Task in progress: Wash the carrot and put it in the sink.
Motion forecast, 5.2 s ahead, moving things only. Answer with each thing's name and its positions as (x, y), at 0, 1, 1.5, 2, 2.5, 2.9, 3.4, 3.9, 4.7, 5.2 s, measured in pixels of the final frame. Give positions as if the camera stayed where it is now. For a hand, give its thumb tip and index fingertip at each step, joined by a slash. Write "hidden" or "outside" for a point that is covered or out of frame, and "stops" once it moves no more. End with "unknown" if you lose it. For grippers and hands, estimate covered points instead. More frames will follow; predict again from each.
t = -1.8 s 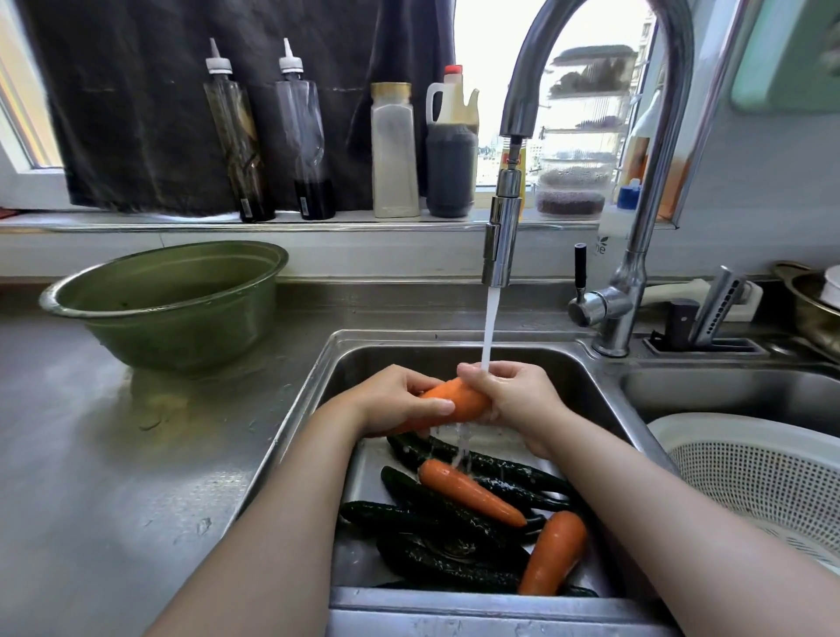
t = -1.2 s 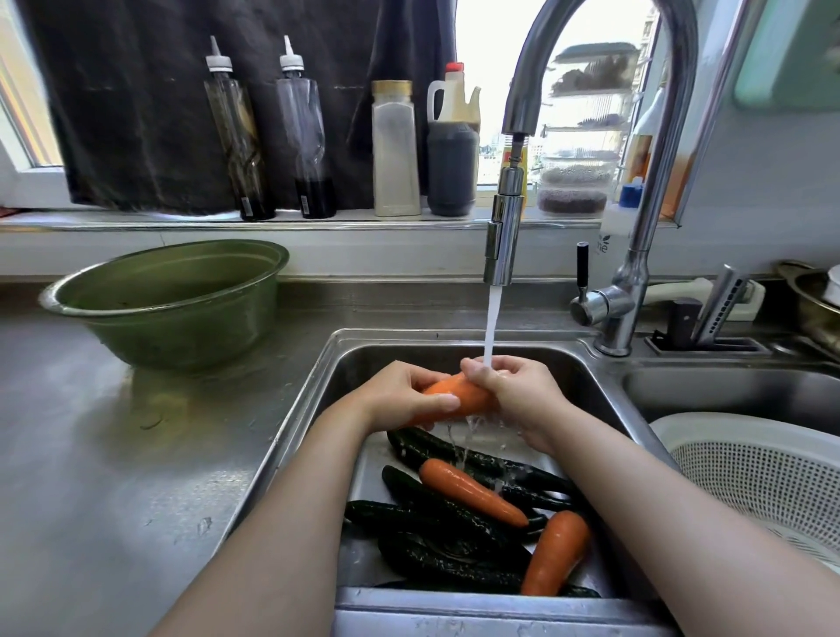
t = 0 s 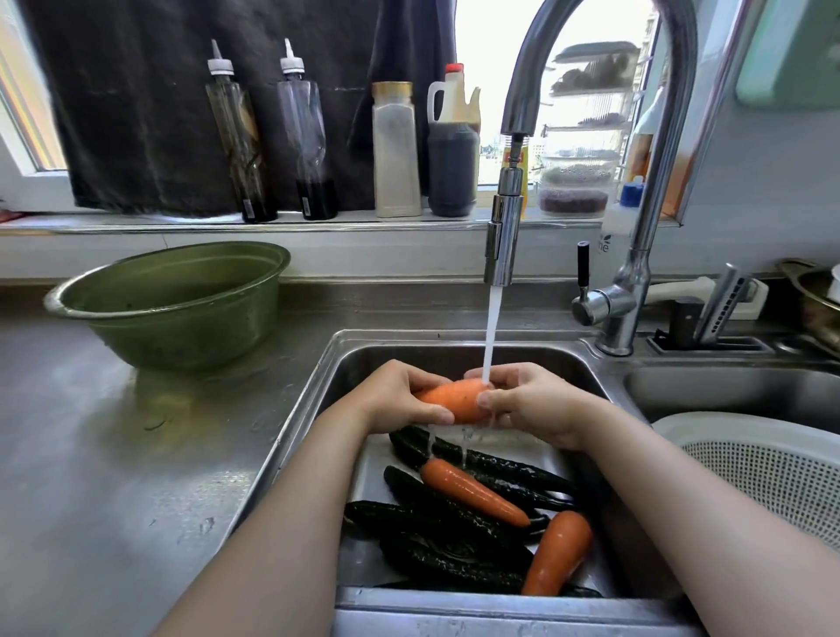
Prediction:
large orange carrot: (444, 401) (446, 394) (449, 396) (442, 394) (443, 395) (448, 396) (452, 394) (450, 394) (454, 389) (451, 386)
left hand: (450, 424)/(455, 390) (458, 413)/(459, 380) (461, 410)/(467, 384) (449, 397)/(458, 378) (455, 399)/(462, 382) (456, 398)/(460, 382) (458, 401)/(463, 376) (472, 425)/(467, 396) (479, 418)/(473, 383) (472, 414)/(468, 372)
right hand: (474, 405)/(461, 382) (477, 393)/(468, 374) (486, 367)/(469, 376) (477, 374)/(463, 357) (471, 379)/(463, 358) (486, 364)/(469, 359) (487, 353)/(473, 361) (477, 367)/(469, 369) (470, 385)/(463, 371) (475, 370)/(465, 367)

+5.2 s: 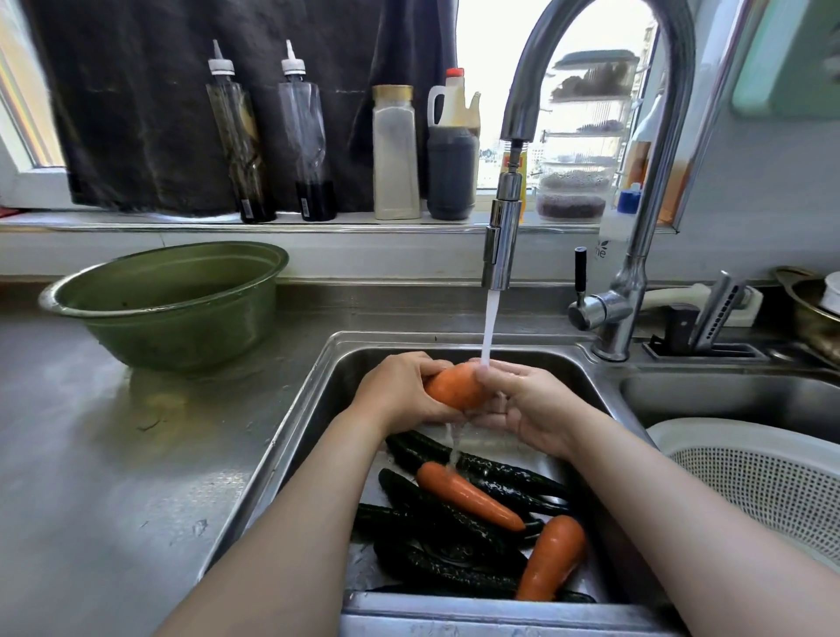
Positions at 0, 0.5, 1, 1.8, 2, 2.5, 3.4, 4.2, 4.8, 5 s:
large orange carrot: (448, 389) (442, 385) (451, 387) (454, 393) (447, 393) (456, 389) (466, 395) (457, 398) (461, 402) (466, 406)
left hand: (468, 418)/(465, 376) (466, 415)/(462, 373) (479, 418)/(468, 375) (465, 419)/(476, 375) (458, 422)/(456, 381) (471, 422)/(460, 380) (491, 425)/(464, 403) (473, 435)/(461, 424) (478, 436)/(469, 423) (493, 398)/(473, 419)
right hand: (472, 373)/(462, 371) (472, 376)/(465, 370) (486, 359)/(464, 363) (485, 358)/(460, 365) (467, 384)/(455, 363) (472, 370)/(466, 368) (470, 354)/(475, 369) (458, 400)/(471, 372) (454, 393)/(475, 377) (479, 364)/(481, 375)

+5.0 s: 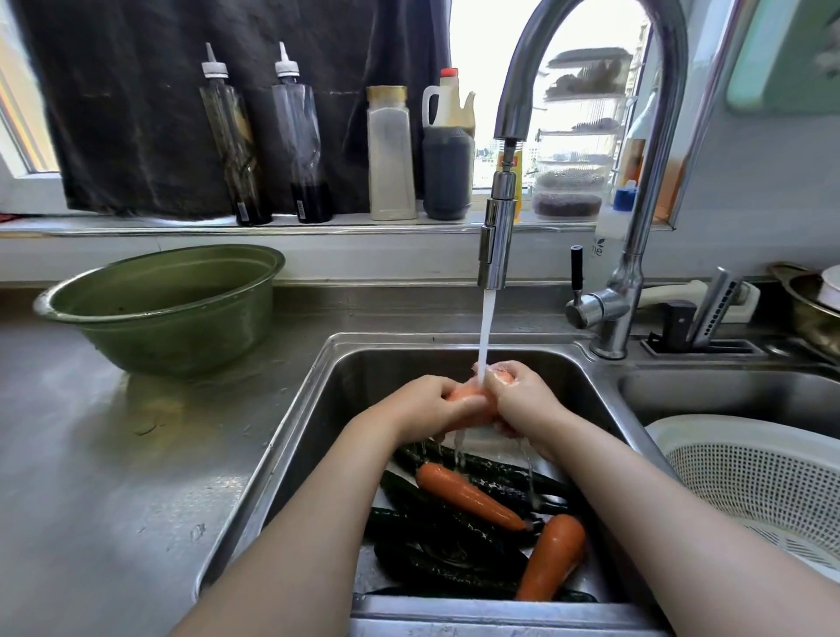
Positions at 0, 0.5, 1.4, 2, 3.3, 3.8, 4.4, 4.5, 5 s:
large orange carrot: (465, 406) (465, 415) (451, 412) (460, 422) (476, 419) (458, 424) (449, 422) (449, 422) (461, 419)
left hand: (491, 398)/(472, 419) (483, 390)/(477, 414) (454, 347)/(470, 410) (476, 365)/(490, 414) (491, 367)/(509, 379) (483, 369)/(496, 395) (466, 347)/(487, 405) (472, 355)/(487, 404) (477, 358)/(489, 397)
right hand: (477, 363)/(479, 375) (490, 372)/(468, 394) (469, 379)/(449, 361) (480, 366)/(468, 365) (489, 339)/(481, 334) (488, 343)/(478, 348) (477, 359)/(465, 350) (476, 360)/(466, 351) (490, 365)/(473, 355)

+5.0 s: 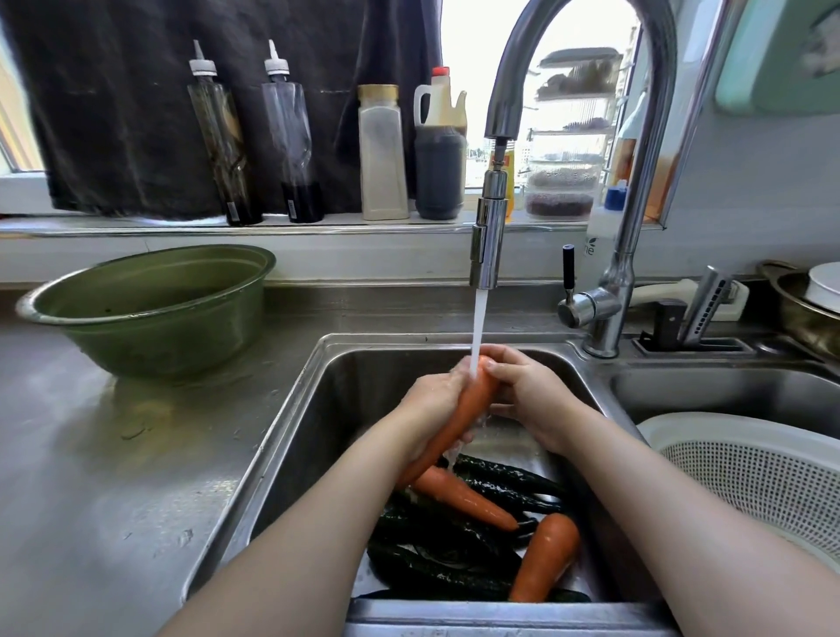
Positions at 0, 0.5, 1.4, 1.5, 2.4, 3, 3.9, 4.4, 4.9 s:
large orange carrot: (454, 419) (473, 408) (428, 423) (430, 419) (471, 425) (508, 418) (505, 419) (496, 414) (506, 420)
left hand: (469, 357)/(481, 397) (482, 380)/(498, 375) (439, 351)/(460, 380) (444, 342)/(469, 400) (470, 353)/(493, 357) (481, 373)/(483, 371) (484, 374)/(476, 380) (446, 354)/(465, 343) (467, 347)/(470, 341)
right hand: (482, 365)/(465, 355) (507, 342)/(485, 341) (465, 367)/(440, 361) (460, 361)/(441, 380) (474, 436)/(451, 394) (484, 442)/(476, 399) (484, 437)/(485, 388) (462, 369)/(459, 366) (486, 355)/(466, 405)

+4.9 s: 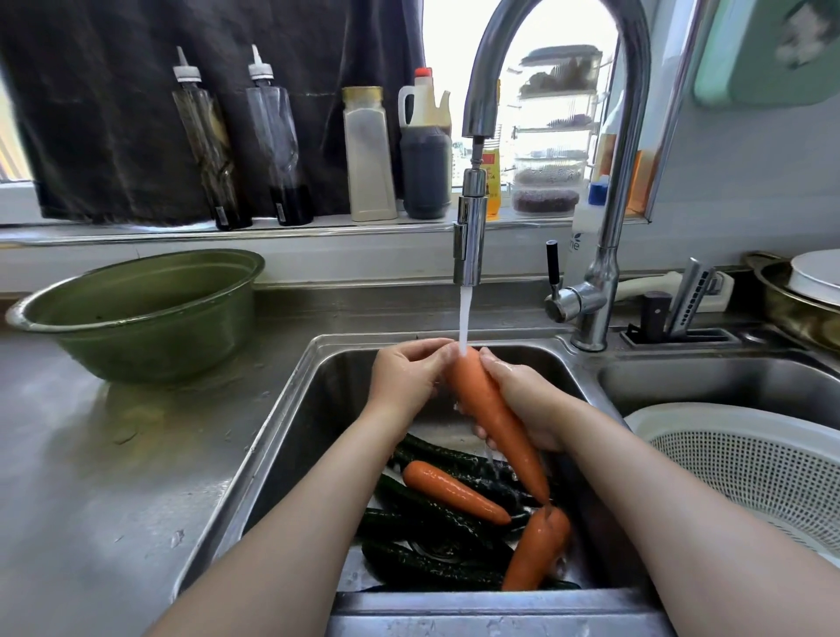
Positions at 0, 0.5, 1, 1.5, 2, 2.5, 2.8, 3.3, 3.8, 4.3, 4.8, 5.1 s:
large orange carrot: (495, 415) (475, 412) (472, 398) (451, 392) (461, 402) (482, 400) (476, 410) (495, 406) (414, 393) (415, 425) (418, 430) (409, 434)
left hand: (454, 344)/(458, 338) (436, 333)/(433, 343) (440, 348)/(439, 341) (414, 345)/(417, 352) (422, 360)/(426, 377) (458, 366)/(459, 363) (426, 353)/(445, 372) (459, 358)/(459, 360) (390, 370)/(389, 388) (446, 335)/(463, 391) (448, 342)/(467, 399) (441, 344)/(449, 407)
right hand: (475, 351)/(456, 401) (449, 363)/(439, 389) (458, 369)/(448, 399) (470, 367)/(466, 407) (475, 370)/(502, 410) (496, 376)/(499, 433) (458, 373)/(475, 425) (486, 363)/(481, 426) (459, 381)/(457, 399) (449, 343)/(459, 376) (462, 348)/(459, 370) (461, 371)/(451, 354)

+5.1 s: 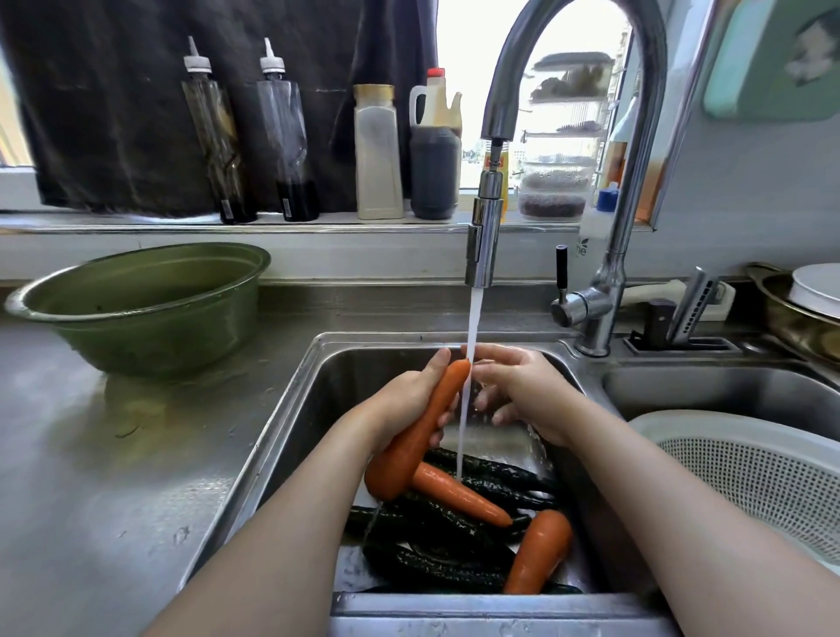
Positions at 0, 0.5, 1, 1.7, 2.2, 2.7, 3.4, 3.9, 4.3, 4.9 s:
large orange carrot: (415, 435) (435, 443) (419, 436) (401, 442) (411, 433) (474, 428) (508, 432) (514, 404) (438, 384) (427, 409)
left hand: (450, 345)/(456, 409) (473, 361)/(483, 386) (471, 366)/(477, 394) (461, 380)/(468, 400) (464, 366)/(471, 392) (445, 349)/(448, 352) (453, 335)/(463, 357) (454, 340)/(466, 343) (384, 355)/(384, 362) (435, 368)/(438, 423)
right hand: (468, 373)/(458, 356) (470, 349)/(473, 351) (477, 357)/(474, 378) (477, 374)/(473, 389) (469, 364)/(475, 377) (462, 389)/(442, 418) (472, 377)/(465, 428) (486, 363)/(459, 402) (478, 397)/(439, 369) (468, 350)/(448, 381)

